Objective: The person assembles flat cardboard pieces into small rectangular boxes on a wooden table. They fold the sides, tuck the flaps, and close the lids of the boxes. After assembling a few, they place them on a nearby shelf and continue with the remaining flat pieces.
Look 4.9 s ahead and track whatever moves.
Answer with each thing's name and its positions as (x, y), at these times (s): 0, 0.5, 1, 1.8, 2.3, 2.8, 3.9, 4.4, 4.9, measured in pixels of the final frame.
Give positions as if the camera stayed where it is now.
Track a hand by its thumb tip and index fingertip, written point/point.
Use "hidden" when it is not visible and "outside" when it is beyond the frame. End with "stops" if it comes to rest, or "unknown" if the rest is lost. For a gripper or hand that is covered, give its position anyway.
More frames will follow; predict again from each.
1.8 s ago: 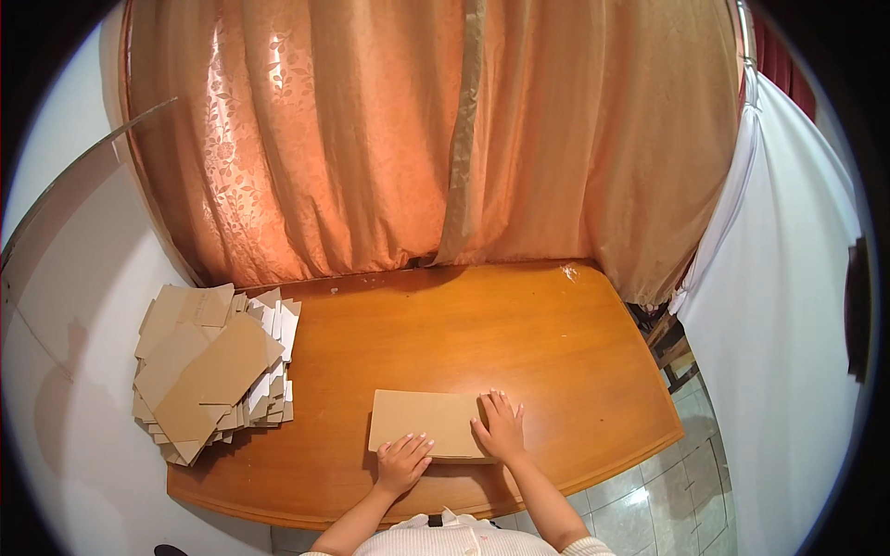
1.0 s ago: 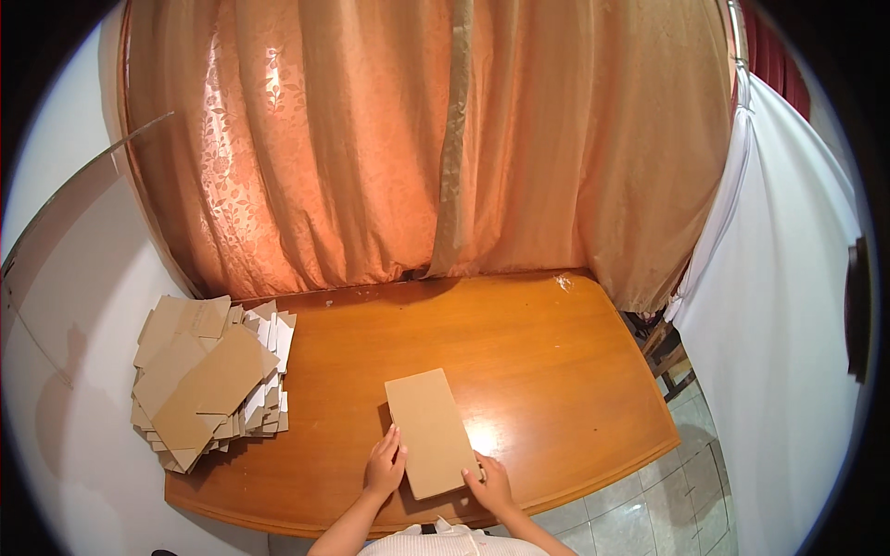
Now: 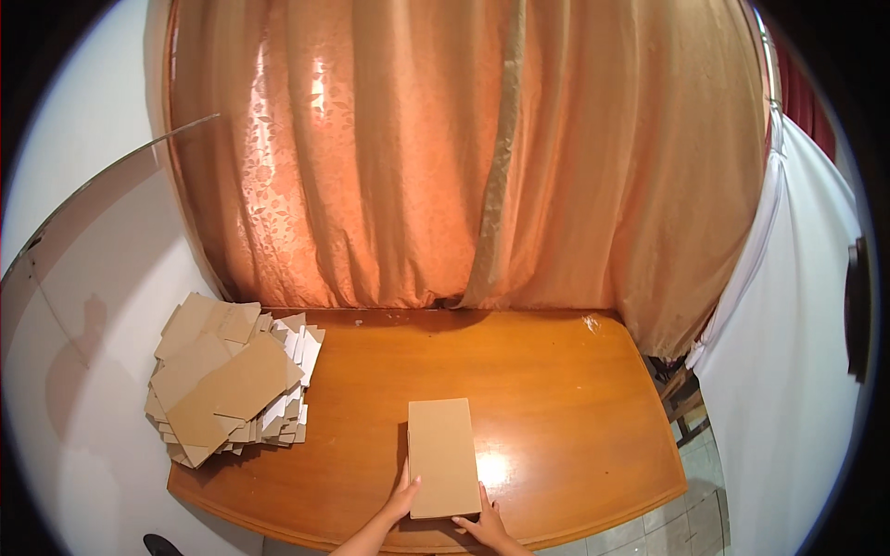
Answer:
closed brown cardboard shoe box: (444, 457) (363, 456) outside hidden hidden hidden hidden hidden hidden
left hand: (421, 477)/(407, 456) (362, 507)/(331, 479) outside unknown
right hand: (452, 520)/(484, 484) (407, 522)/(424, 469) outside unknown

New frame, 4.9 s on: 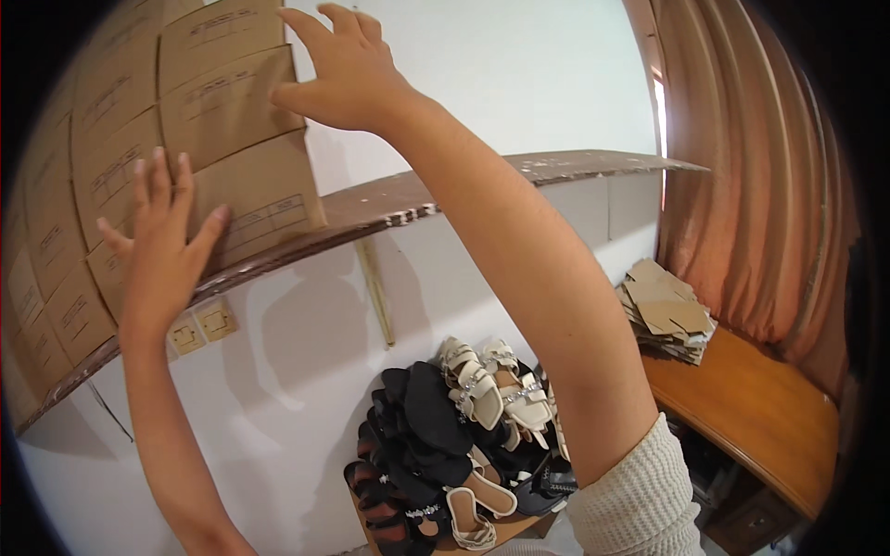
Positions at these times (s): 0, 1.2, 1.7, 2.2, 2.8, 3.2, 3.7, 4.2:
foldable brown cardboard box blank with tabbed lid: (672, 312) (672, 312) (672, 312) (672, 312) (675, 313) (690, 302) (770, 361) (770, 409)
left hand: (217, 210)/(181, 159) (603, 481)/(607, 464) (694, 475)/(700, 463) (679, 398)/(679, 376) (639, 344)/(642, 331) (661, 326)/(664, 320) (736, 357)/(739, 355) (743, 426)/(747, 424)
right hand: (283, 86)/(293, 24) (712, 460)/(718, 447) (738, 457)/(742, 447) (719, 463)/(725, 454) (721, 440)/(726, 433) (725, 434)/(727, 427) (766, 435)/(775, 431) (776, 439)/(787, 437)

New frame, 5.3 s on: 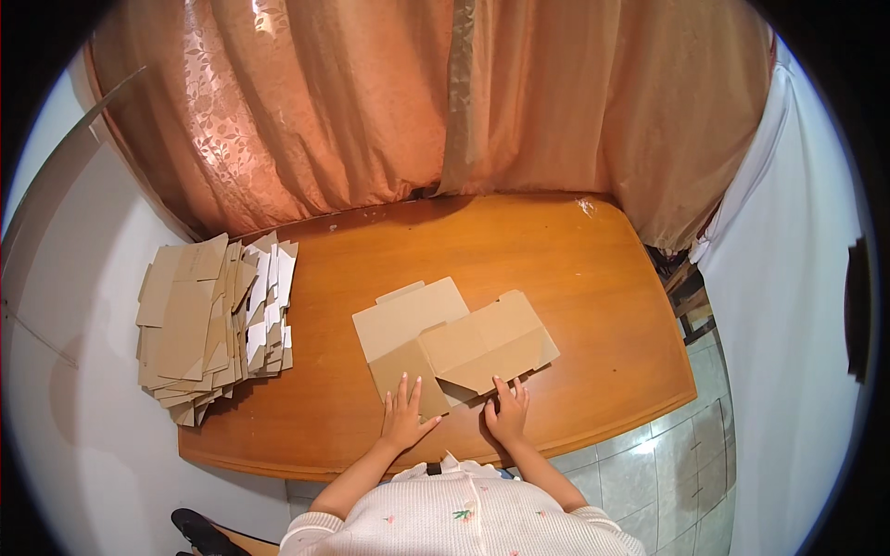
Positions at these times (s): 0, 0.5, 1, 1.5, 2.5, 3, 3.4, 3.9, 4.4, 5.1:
foldable brown cardboard box blank with tabbed lid: (466, 350) (464, 345) (457, 341) (439, 342) (444, 393) (433, 388) (428, 385) stops
left hand: (441, 419)/(418, 378) (412, 401)/(412, 373) (387, 381)/(388, 367) (359, 378)/(368, 372) (366, 390)/(372, 384) (344, 383)/(349, 381) (344, 379)/(347, 381) (339, 378)/(338, 379) (347, 369)/(342, 366) (350, 388)/(350, 366)
right hand: (491, 403)/(496, 379) (482, 393)/(489, 367) (509, 377)/(538, 347) (507, 365)/(523, 333) (531, 370)/(531, 359) (509, 378)/(518, 348) (503, 379)/(504, 361) (505, 383)/(511, 370) (503, 383)/(511, 366) (492, 396)/(510, 355)

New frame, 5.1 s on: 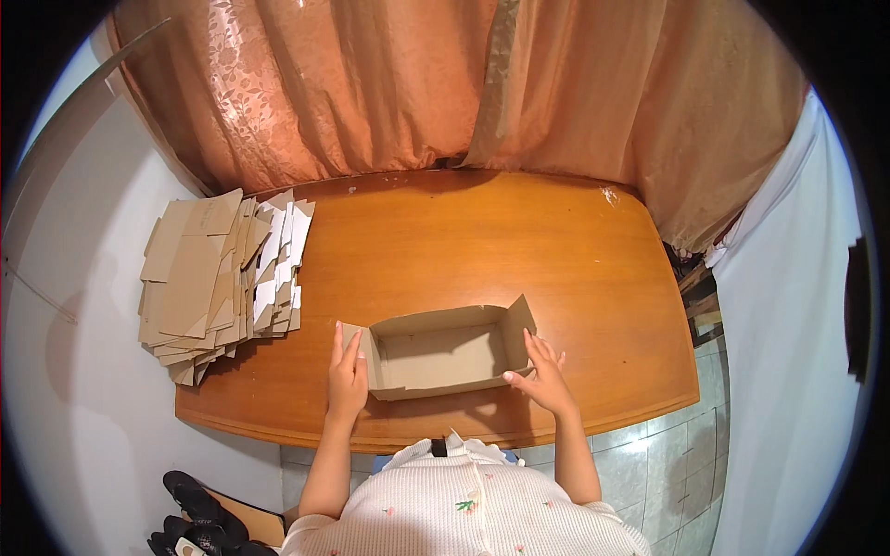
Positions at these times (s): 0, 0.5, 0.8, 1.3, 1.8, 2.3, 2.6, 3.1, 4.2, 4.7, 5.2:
left hand: (360, 354)/(361, 331) (379, 359)/(361, 329) (375, 364)/(345, 337) (383, 379)/(383, 360) (385, 383)/(393, 365) (388, 384)/(398, 374) (399, 388)/(403, 372) (412, 364)/(410, 340) (400, 348)/(382, 321) (431, 356)/(428, 349) (433, 362)/(429, 356)
right hand: (505, 374)/(526, 334) (504, 366)/(532, 330) (504, 369)/(529, 330) (504, 367)/(528, 330) (503, 331)/(500, 316) (493, 320)/(487, 296) (488, 329)/(489, 298) (501, 344)/(499, 321) (497, 346)/(494, 324) (493, 345)/(493, 338) (491, 344)/(514, 322)

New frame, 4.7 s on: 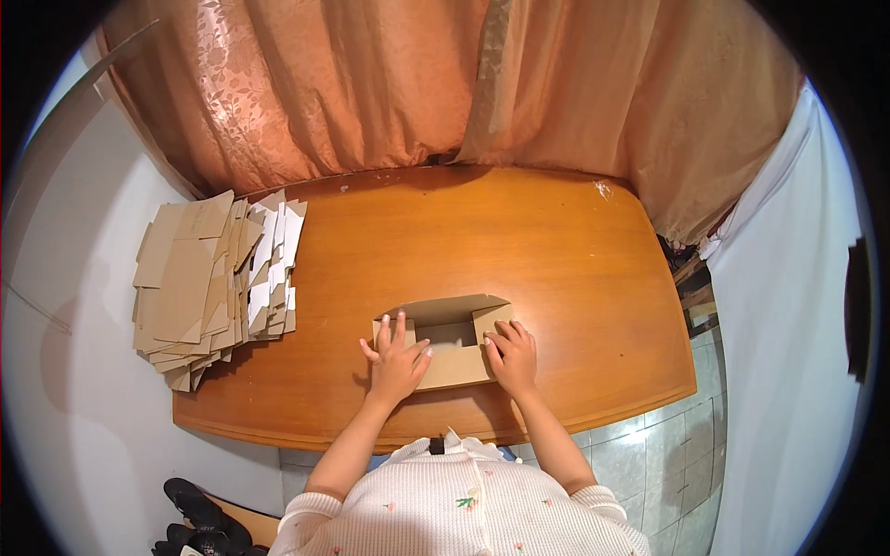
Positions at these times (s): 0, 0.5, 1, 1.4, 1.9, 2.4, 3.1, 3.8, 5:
foldable brown cardboard box blank with tabbed lid: (444, 345) (444, 346) (443, 344) (439, 347) (385, 348) (386, 350) (385, 351) (391, 349) (399, 332)
left hand: (428, 355)/(425, 347) (431, 360)/(426, 355) (430, 360)/(427, 353) (422, 361)/(400, 319) (337, 332)/(323, 308) (347, 343)/(336, 326) (349, 349)/(330, 311) (340, 326)/(320, 312) (339, 374)/(325, 348)
right hand: (489, 342)/(490, 335) (488, 341)/(510, 318) (488, 342)/(514, 313) (499, 330)/(515, 315) (438, 337)/(460, 311) (424, 349)/(439, 321) (422, 348)/(451, 307) (438, 336)/(465, 311) (463, 366)/(492, 333)

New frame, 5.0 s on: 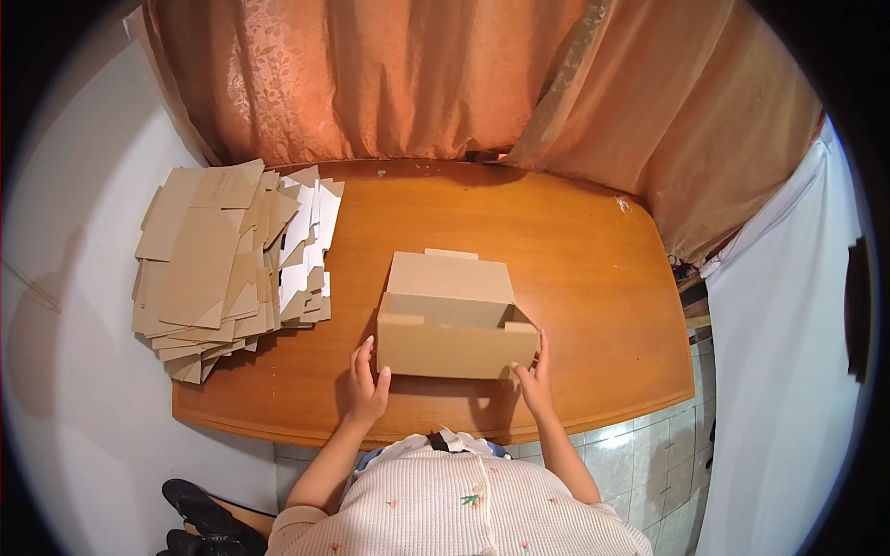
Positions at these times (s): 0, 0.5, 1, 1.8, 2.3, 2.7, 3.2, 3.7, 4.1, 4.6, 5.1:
foldable brown cardboard box blank with tabbed lid: (452, 327) (448, 337) (450, 340) (463, 337) (462, 336) (466, 335) (467, 335) (466, 336) (466, 333) (432, 350) (433, 345)
left hand: (386, 368)/(370, 340) (376, 361)/(377, 340) (388, 369)/(379, 337) (402, 369)/(388, 330) (397, 369)/(388, 332) (395, 368)/(389, 333) (393, 369)/(388, 334) (392, 368)/(388, 335) (384, 369)/(385, 335) (362, 396)/(349, 363) (453, 395)/(466, 379)
right hand: (513, 362)/(537, 332) (525, 353)/(527, 341) (506, 372)/(517, 344) (460, 387)/(449, 358) (423, 389)/(409, 362) (422, 396)/(411, 362) (418, 391)/(402, 364) (416, 391)/(398, 366) (414, 387)/(396, 362) (449, 386)/(439, 350) (481, 400)/(490, 370)

